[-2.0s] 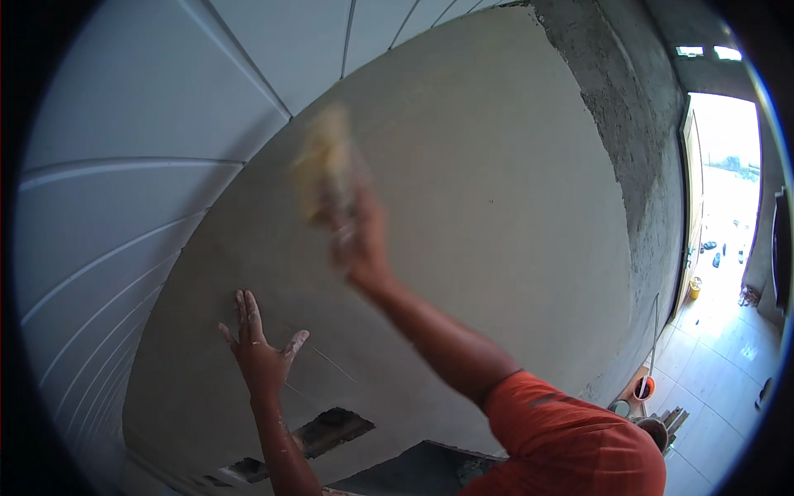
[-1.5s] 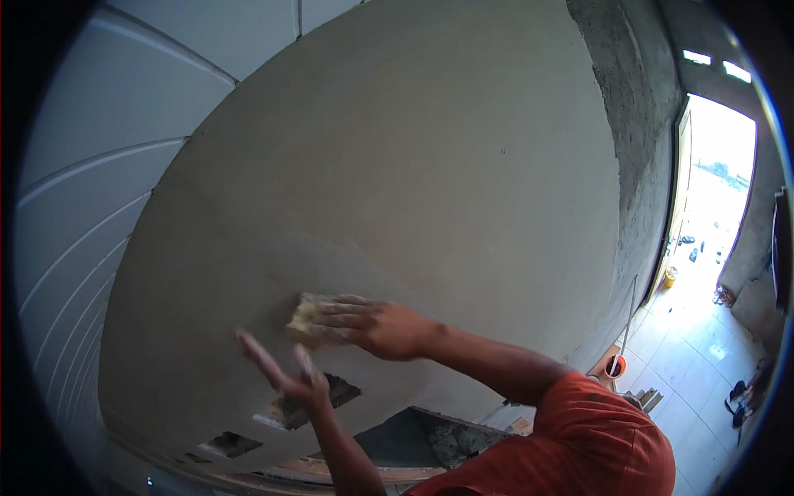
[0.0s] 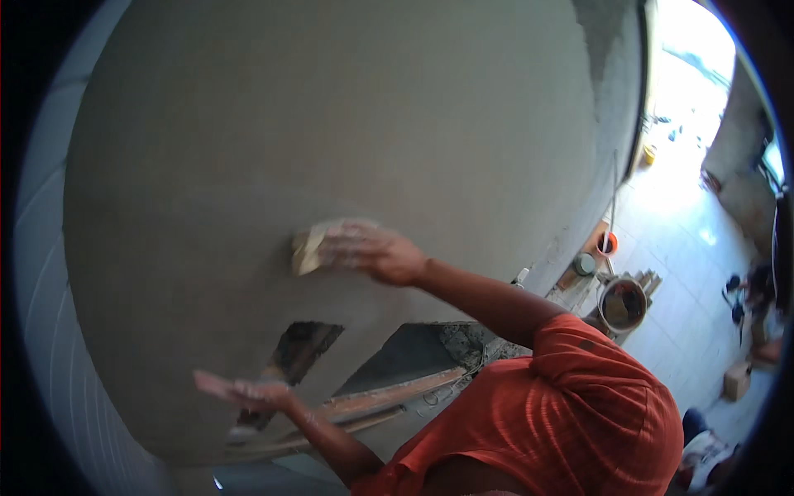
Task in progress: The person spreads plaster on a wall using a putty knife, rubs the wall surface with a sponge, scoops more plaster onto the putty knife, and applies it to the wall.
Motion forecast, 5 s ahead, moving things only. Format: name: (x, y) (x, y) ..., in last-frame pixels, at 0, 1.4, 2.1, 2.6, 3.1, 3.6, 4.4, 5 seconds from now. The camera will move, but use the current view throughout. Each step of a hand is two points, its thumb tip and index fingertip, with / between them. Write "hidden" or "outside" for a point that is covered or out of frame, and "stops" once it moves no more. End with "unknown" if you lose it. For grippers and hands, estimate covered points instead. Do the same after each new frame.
yellow sponge: (316, 247) (154, 191) (536, 24) (521, 15) outside (410, 102) (583, 112) (562, 143)
left hand: (235, 388)/(202, 382) (237, 419)/(211, 399) (248, 308)/(197, 297) (263, 176)/(205, 144) (255, 127)/(204, 103) (249, 127)/(189, 102) (229, 133)/(171, 111) (247, 129)/(172, 113)
right hand: (377, 222)/(348, 208) (224, 167)/(197, 157) (513, 45)/(522, 25) (505, 48)/(512, 21) outside (448, 135)/(445, 109) (571, 123)/(580, 116) (548, 148)/(559, 138)

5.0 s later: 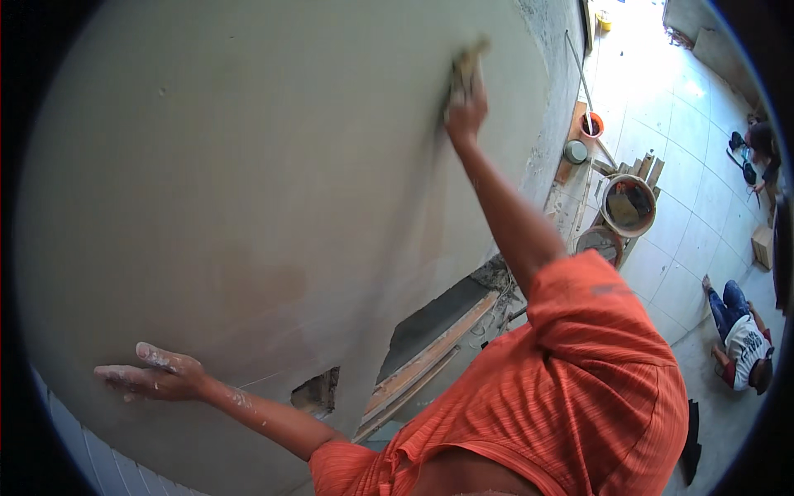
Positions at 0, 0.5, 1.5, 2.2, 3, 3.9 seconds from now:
yellow sponge: (468, 67) (446, 105) (268, 245) (396, 349) (371, 395) (386, 359)
left hand: (141, 344)/(101, 368) (146, 352)/(99, 364) (329, 463)/(307, 461) (361, 425)/(339, 418) (380, 407)/(373, 395) (402, 353)/(377, 365)
right hand: (453, 83)/(461, 62) (431, 122)/(440, 99) (318, 270)/(291, 269) (419, 347)/(395, 340) (383, 391)/(379, 386) (451, 340)/(456, 330)

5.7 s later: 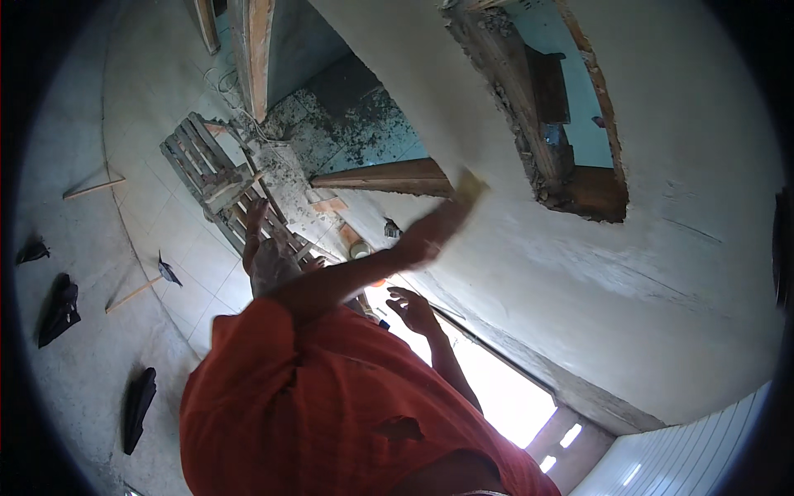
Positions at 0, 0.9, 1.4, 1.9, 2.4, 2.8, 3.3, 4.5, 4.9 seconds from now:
yellow sponge: (463, 197) (417, 66) (379, 128) (432, 192) (504, 274) hidden outside outside (339, 52)
left hand: (453, 229)/(455, 188) (427, 84)/(411, 45) (399, 143)/(373, 115) (422, 229)/(423, 198) (489, 262)/(508, 236) unknown
right hand: (390, 299)/(393, 286) (399, 312)/(402, 301) (407, 311)/(409, 301) (403, 318)/(404, 308) (405, 303)/(402, 298) (388, 265)/(387, 262) (362, 265)/(358, 260) (351, 268)/(351, 259) (354, 260)/(352, 255)

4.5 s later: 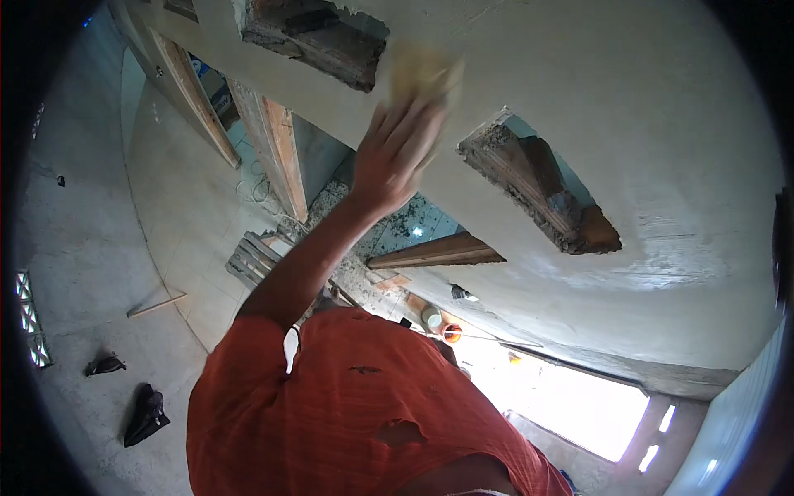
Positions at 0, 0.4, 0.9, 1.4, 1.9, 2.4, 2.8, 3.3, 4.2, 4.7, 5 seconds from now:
yellow sponge: (423, 84) (381, 187) (395, 168) (400, 148) (273, 105) (373, 180) (349, 196) (343, 216) (363, 194) (639, 170) (277, 14)
left hand: (422, 137)/(438, 103) (378, 211)/(395, 190) (390, 195)/(406, 177) (390, 174)/(410, 153) (285, 108)/(263, 99) (363, 191)/(359, 162) (346, 203)/(336, 183) (325, 231)/(330, 217) (323, 157)/(329, 139) (269, 96)/(279, 88) (261, 108)/(269, 101)
right hand: (432, 337)/(430, 329) (434, 329)/(430, 325) (430, 336)/(428, 330) (439, 338)/(436, 331) (453, 331)/(450, 323) (432, 322)/(428, 318) (408, 284)/(401, 281) (359, 245)/(358, 220) (343, 216)/(371, 198) (601, 159)/(635, 191) (284, 52)/(290, 20)

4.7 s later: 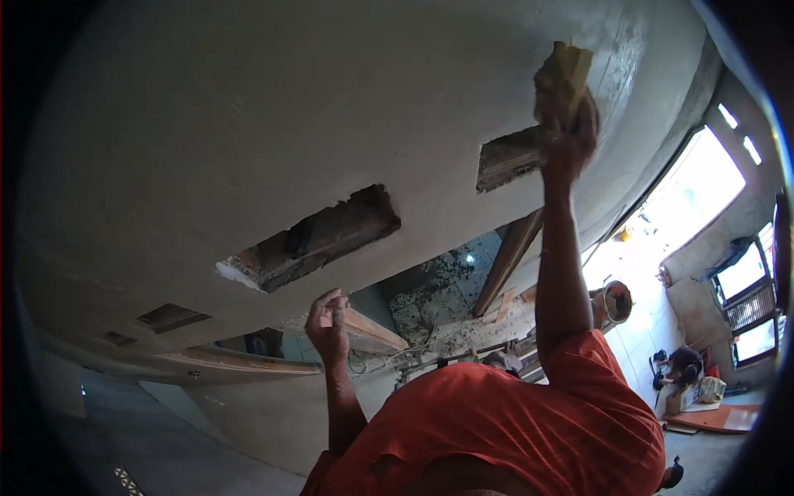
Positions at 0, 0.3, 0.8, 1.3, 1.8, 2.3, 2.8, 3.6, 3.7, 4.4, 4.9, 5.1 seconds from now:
yellow sponge: (562, 84) (290, 251) (239, 283) (265, 261) (277, 132) (490, 77) (527, 104) (448, 180) (501, 123) (418, 233) (643, 1) outside
left hand: (340, 299)/(337, 288) (339, 311)/(338, 302) (304, 318)/(301, 310) (280, 321)/(275, 312) (242, 345)/(238, 333) (221, 349)/(220, 333) (223, 331)/(216, 310) (238, 325)/(231, 295) (237, 322)/(232, 295) (269, 308)/(264, 281) (266, 308)/(258, 288) (254, 357)/(241, 343)
right hand: (544, 107)/(573, 95) (326, 265)/(307, 245) (272, 290)/(245, 279) (327, 224)/(308, 215) (314, 165)/(304, 133) (474, 105)/(493, 97) (508, 124)/(525, 116) (448, 215)/(464, 199) (488, 147)/(519, 129) (426, 255)/(424, 242) outside/(649, 2) unknown

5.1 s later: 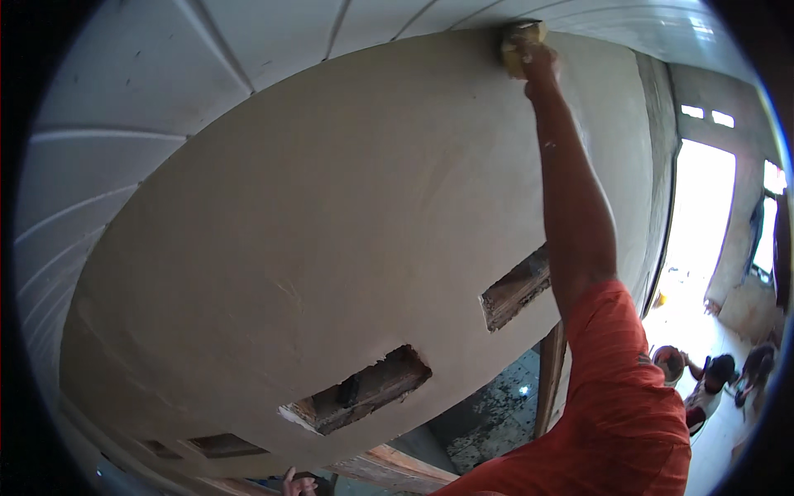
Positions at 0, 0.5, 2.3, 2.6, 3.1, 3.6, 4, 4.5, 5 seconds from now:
yellow sponge: (521, 47) (182, 228) (476, 110) (490, 126) (384, 372) (219, 408) (97, 275) (224, 139) (381, 67)
left hand: (311, 479)/(299, 469) (312, 424)/(302, 405) (311, 443)/(299, 428) (282, 461)/(274, 445) (408, 423)/(368, 385) (244, 420)/(227, 412) (103, 272)/(105, 280) (285, 130)/(282, 139) (372, 86)/(365, 77)
right hand: (508, 42)/(514, 42) (227, 226)/(206, 225) (484, 144)/(494, 121) (488, 161)/(496, 140) (412, 372)/(384, 346) (351, 413)/(330, 402) (438, 407)/(424, 402) (502, 373)/(495, 370) (508, 362)/(505, 364)

